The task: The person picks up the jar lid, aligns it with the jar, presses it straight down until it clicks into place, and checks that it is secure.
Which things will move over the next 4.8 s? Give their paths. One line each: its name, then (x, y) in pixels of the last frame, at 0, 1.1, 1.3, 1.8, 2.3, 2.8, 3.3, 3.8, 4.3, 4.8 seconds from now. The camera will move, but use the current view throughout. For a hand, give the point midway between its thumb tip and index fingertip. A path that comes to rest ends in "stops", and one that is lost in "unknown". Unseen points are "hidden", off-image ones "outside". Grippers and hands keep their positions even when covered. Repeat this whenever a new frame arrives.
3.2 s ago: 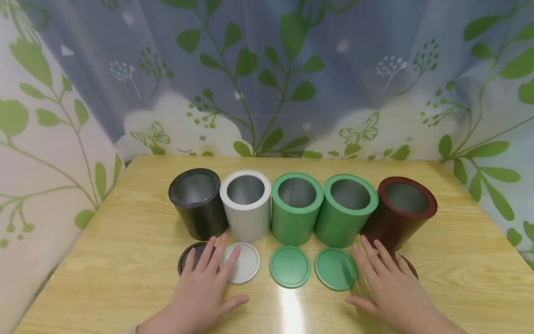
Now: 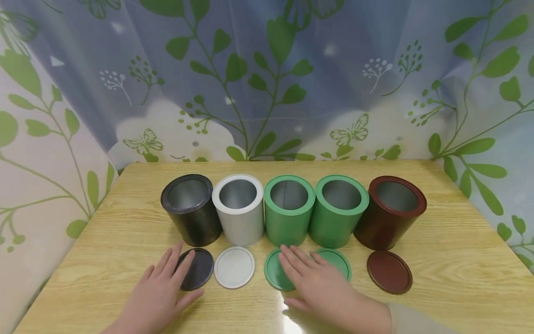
right hand: (281, 272) (255, 276) (251, 276) (243, 274) unknown

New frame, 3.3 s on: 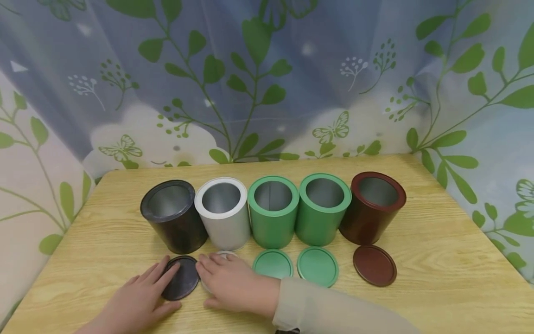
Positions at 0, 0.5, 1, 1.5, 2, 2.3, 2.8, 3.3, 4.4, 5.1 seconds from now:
black round lid: (179, 277) (179, 277) (178, 278) (179, 278) (180, 277) (180, 277) (179, 274) (177, 271) (170, 267) (167, 262)
left hand: (188, 278) (187, 279) (188, 280) (188, 280) (188, 280) (189, 280) (189, 278) (188, 275) (181, 273) (180, 269)
right hand: (204, 278) (198, 277) (196, 280) (195, 277) (196, 274) (195, 274) (196, 271) (195, 269) (189, 265) (186, 259)

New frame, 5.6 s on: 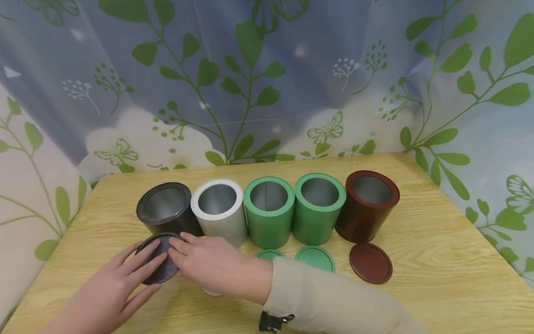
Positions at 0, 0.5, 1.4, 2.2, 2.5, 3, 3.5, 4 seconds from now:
black round lid: (159, 258) (156, 252) (157, 235) (158, 223) (160, 216) (163, 209) (165, 206) (165, 204)
left hand: (173, 266) (170, 260) (169, 243) (169, 230) (168, 223) (170, 216) (171, 212) (173, 209)
right hand: (180, 256) (177, 250) (177, 236) (178, 224) unknown

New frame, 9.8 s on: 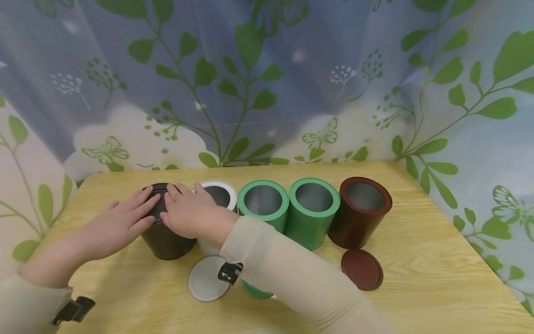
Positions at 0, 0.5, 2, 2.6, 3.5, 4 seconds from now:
right hand: (168, 203) (169, 203) (170, 204) (170, 206) (169, 205) (183, 234)

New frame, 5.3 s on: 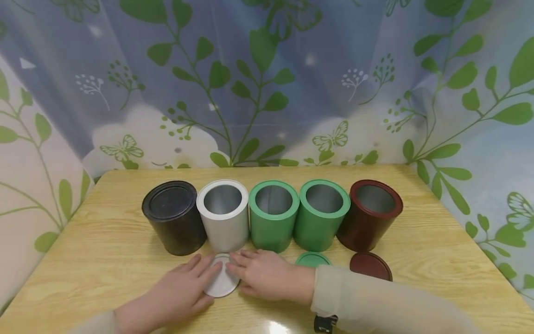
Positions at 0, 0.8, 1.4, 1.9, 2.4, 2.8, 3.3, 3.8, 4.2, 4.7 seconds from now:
white round lid: (220, 275) (221, 275) (221, 269) (219, 261) (218, 253) (218, 243) (219, 231) (221, 220) (221, 216) (223, 208)
left hand: (220, 275) (224, 276) (222, 272) (222, 267) (219, 258) (220, 248) (221, 237) (223, 228) (222, 224) (224, 214)
right hand: (234, 271) (232, 273) (232, 269) (232, 263) (233, 257) (233, 246) (233, 236) (234, 226) (233, 223) (233, 215)

